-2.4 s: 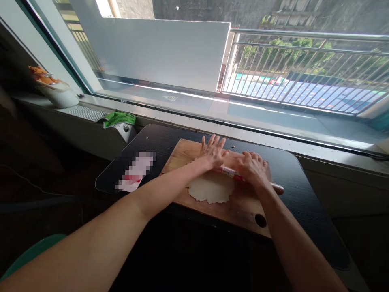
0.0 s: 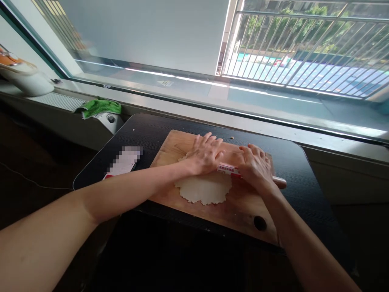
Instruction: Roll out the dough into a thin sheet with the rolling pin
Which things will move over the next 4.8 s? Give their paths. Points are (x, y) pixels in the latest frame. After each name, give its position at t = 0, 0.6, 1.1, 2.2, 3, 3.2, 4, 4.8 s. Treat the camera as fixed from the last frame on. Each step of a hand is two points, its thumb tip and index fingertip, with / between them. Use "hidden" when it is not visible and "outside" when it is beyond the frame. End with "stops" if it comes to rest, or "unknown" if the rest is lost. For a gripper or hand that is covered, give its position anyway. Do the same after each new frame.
wooden rolling pin: (239, 172) (240, 169) (240, 169) (238, 164) (237, 162) (240, 160) (237, 160) (259, 174)
left hand: (222, 146)/(222, 136) (224, 146)/(223, 136) (223, 145)/(221, 135) (223, 140)/(221, 130) (222, 135)/(222, 125) (223, 134)/(222, 124) (201, 126)/(205, 129) unknown
right hand: (241, 148)/(240, 144) (242, 149)/(241, 144) (242, 151)/(240, 147) (240, 146)/(238, 144) (238, 144)/(237, 143) (240, 142)/(239, 139) (245, 144)/(248, 140) (275, 168)/(267, 166)

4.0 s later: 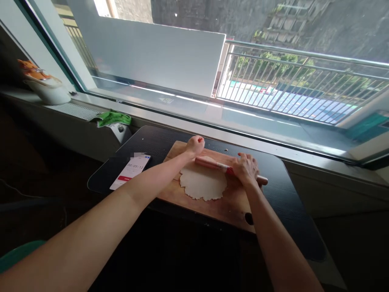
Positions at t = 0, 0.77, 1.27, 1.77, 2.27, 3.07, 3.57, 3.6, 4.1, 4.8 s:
wooden rolling pin: (230, 170) (248, 181) (246, 183) (221, 168) (222, 165) (221, 164) (225, 169) (228, 169) (249, 178) (248, 178)
flat sheet of dough: (204, 179) (205, 176) (205, 175) (198, 178) (198, 178) (198, 178) (196, 176) (197, 175) (195, 167) (196, 176)
right hand: (236, 156)/(238, 153) (259, 175)/(253, 175) (253, 175)/(250, 177) (223, 158)/(222, 157) (220, 150)/(223, 146) (222, 153)/(224, 148) (230, 160)/(229, 165) (232, 159)/(231, 165) (256, 171)/(253, 175) (255, 171)/(251, 177)

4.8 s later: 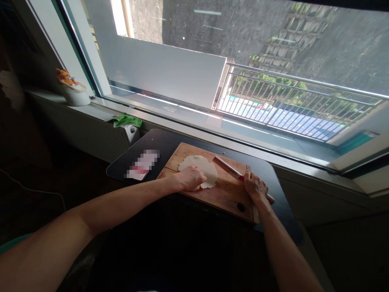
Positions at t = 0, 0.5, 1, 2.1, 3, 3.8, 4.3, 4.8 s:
wooden rolling pin: (243, 178) (239, 181) (238, 172) (237, 172) (236, 170) (240, 171) (247, 183) (241, 182)
flat sheet of dough: (198, 171) (197, 174) (198, 175) (200, 176) (199, 176) (199, 178) (199, 172) (204, 185)
left hand: (200, 187)/(202, 187) (202, 175)/(200, 175) (204, 184)/(199, 174) (205, 185)/(199, 174) (205, 184)/(200, 174) (200, 160)/(202, 162) (208, 152)/(204, 150) (191, 167)/(191, 170)
right hand: (248, 171)/(244, 178) (227, 161)/(226, 161) (215, 154)/(218, 151) (214, 154)/(219, 150) (213, 155)/(217, 149) (229, 154)/(227, 157) (242, 171)/(240, 176) unknown

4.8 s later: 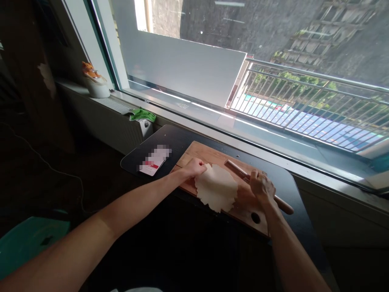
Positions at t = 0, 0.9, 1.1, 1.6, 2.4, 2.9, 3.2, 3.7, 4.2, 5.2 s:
wooden rolling pin: (256, 188) (243, 185) (239, 188) (241, 184) (238, 186) (237, 182) (236, 187) (232, 184) (231, 183) (229, 185)
left hand: (203, 166)/(203, 169) (200, 177)/(196, 174) (201, 178)/(197, 174) (201, 179)/(196, 175) (199, 178)/(196, 177) (197, 176)/(196, 176) stops

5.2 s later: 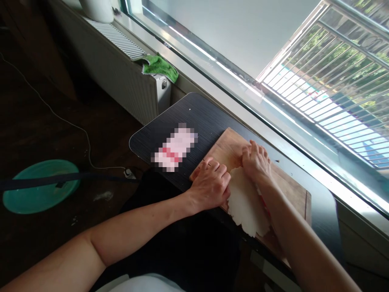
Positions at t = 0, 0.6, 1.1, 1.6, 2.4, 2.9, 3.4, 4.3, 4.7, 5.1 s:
wooden rolling pin: (263, 200) (263, 196) (303, 201) (290, 203) (288, 204) (287, 197) (286, 197) (289, 205) (288, 202) (286, 205)
flat sheet of dough: (247, 202) (245, 200) (246, 197) (247, 195) (250, 184) (249, 185) (247, 182) (251, 186) stops
left hand: (228, 182)/(225, 181) (229, 172)/(227, 174) unknown
right hand: (249, 145)/(253, 140) (266, 146)/(268, 144) (293, 201)/(292, 195) (284, 199)/(286, 194) (271, 168)/(268, 160) (259, 153)/(264, 146) (262, 155)/(267, 148) (259, 159)/(257, 151) (259, 158)/(258, 150) unknown

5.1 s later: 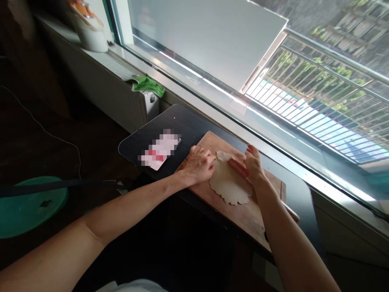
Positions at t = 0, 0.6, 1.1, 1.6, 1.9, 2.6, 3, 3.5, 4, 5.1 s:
wooden rolling pin: (263, 195) (261, 199) (259, 198) (256, 195) (259, 193) (258, 190) (259, 195) (260, 200) (260, 199) (256, 184)
left hand: (217, 163)/(216, 162) (252, 184)/(251, 170) (249, 177)/(253, 168) (248, 174)/(250, 164) (251, 171)/(254, 162) (253, 168)/(254, 157) (250, 175)/(251, 164) (250, 181)/(251, 170) (250, 184)/(251, 170) (235, 144)/(231, 146)

